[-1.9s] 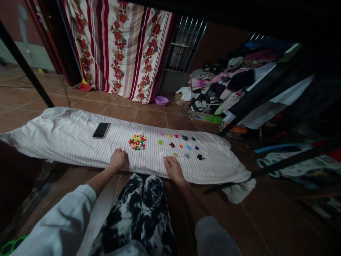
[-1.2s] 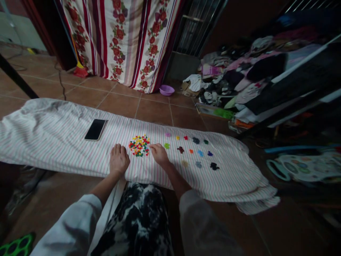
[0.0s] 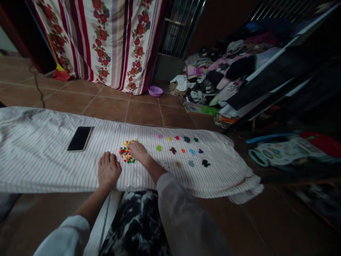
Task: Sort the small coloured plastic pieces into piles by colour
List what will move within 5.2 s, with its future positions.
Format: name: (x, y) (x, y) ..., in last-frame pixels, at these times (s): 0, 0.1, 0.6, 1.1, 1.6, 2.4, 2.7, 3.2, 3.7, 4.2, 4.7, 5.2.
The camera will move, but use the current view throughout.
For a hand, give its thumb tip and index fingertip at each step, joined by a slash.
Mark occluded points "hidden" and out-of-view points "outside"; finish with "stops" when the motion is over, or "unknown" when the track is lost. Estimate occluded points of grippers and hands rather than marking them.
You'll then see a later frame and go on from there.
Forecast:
small orange plastic piece: hidden (128, 146) (136, 144) (183, 149) (182, 149) (182, 150) (182, 149) hidden hidden hidden hidden hidden
small orange plastic piece: hidden hidden hidden hidden hidden hidden hidden hidden hidden (120, 153) (123, 147) (126, 146)
right hand: (130, 149)/(128, 151) (129, 149)/(128, 150) (138, 148)/(135, 145) (186, 150)/(181, 148) (186, 151)/(180, 150) (184, 152)/(180, 150) (183, 152)/(179, 149) (159, 147)/(156, 146) (124, 153)/(121, 154) (120, 153)/(121, 154) (123, 149)/(122, 151) (128, 149)/(124, 147)

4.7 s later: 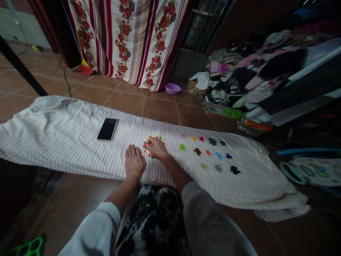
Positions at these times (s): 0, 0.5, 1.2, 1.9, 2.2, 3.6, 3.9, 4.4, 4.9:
small orange plastic piece: (148, 142) (150, 141) (184, 147) (209, 152) (208, 152) (205, 150) hidden hidden hidden
right hand: (147, 145)/(146, 146) (152, 145)/(148, 142) (186, 149)/(183, 147) (214, 153)/(209, 152) (213, 154)/(208, 152) (207, 154)/(203, 148) (207, 152)/(204, 146) (197, 154)/(193, 148) (194, 153)/(191, 149)

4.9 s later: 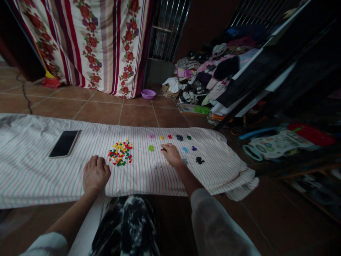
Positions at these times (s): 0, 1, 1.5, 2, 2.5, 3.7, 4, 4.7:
right hand: (164, 151)/(161, 147) (161, 149)/(160, 146) (164, 147)/(161, 150) (168, 153)/(161, 147) (167, 153)/(161, 147) (147, 153)/(143, 152) (134, 160)/(129, 160) (132, 153)/(130, 153)

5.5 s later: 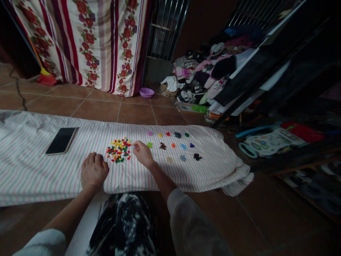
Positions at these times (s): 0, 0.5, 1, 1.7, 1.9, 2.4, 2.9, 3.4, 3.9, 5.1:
small light blue plastic piece: (134, 145) (175, 146) (186, 149) (185, 146) (183, 145) (183, 145) (183, 145) hidden hidden hidden
left hand: (103, 161)/(102, 159) (104, 161)/(103, 159) (104, 161)/(103, 159) (104, 161)/(103, 159) (104, 161)/(104, 159) (104, 161)/(103, 159) (104, 160)/(102, 159) (104, 161)/(102, 159) (103, 161)/(102, 157) (104, 172)/(104, 162)
right hand: (135, 149)/(132, 146) (177, 148)/(174, 145) (189, 152)/(185, 149) (185, 150)/(184, 145) (184, 150)/(182, 144) (182, 148)/(182, 143) (182, 147)/(181, 143) (182, 148)/(182, 143) (176, 139)/(173, 136) (129, 149)/(125, 149)

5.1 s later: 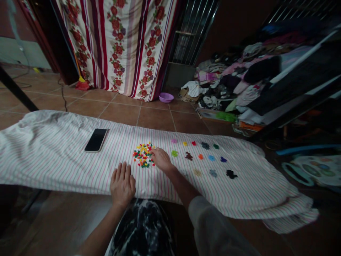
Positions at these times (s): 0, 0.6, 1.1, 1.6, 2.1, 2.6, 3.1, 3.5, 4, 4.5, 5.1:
small dark green plastic piece: (152, 151) (151, 149) (157, 151) (208, 148) (221, 148) (218, 146) hidden hidden hidden hidden hidden
left hand: (131, 176)/(131, 165) (131, 183)/(131, 170) (131, 184)/(130, 171) stops
right hand: (154, 155)/(150, 155) (152, 156)/(149, 157) (160, 155)/(155, 153) (211, 151)/(206, 147) (224, 150)/(219, 146) (220, 150)/(214, 144) (221, 149)/(216, 141) (220, 145)/(216, 141) (178, 157)/(172, 156) (157, 153)/(153, 154) (153, 153)/(152, 154)

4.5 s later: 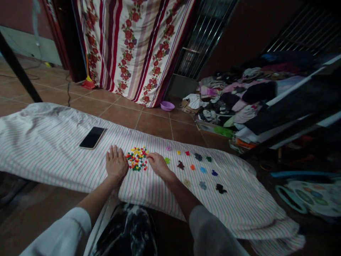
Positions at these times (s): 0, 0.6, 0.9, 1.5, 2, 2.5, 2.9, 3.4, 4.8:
small dark green plastic piece: hidden (146, 153) (145, 153) (146, 156) (189, 155) (215, 163) (212, 161) (211, 160) hidden
right hand: (150, 158)/(146, 159) (146, 158)/(145, 159) (146, 158)/(144, 157) (146, 160)/(147, 159) (191, 158)/(188, 155) (214, 164)/(213, 161) (211, 164)/(210, 158) (211, 166)/(210, 156) (147, 156)/(143, 156)

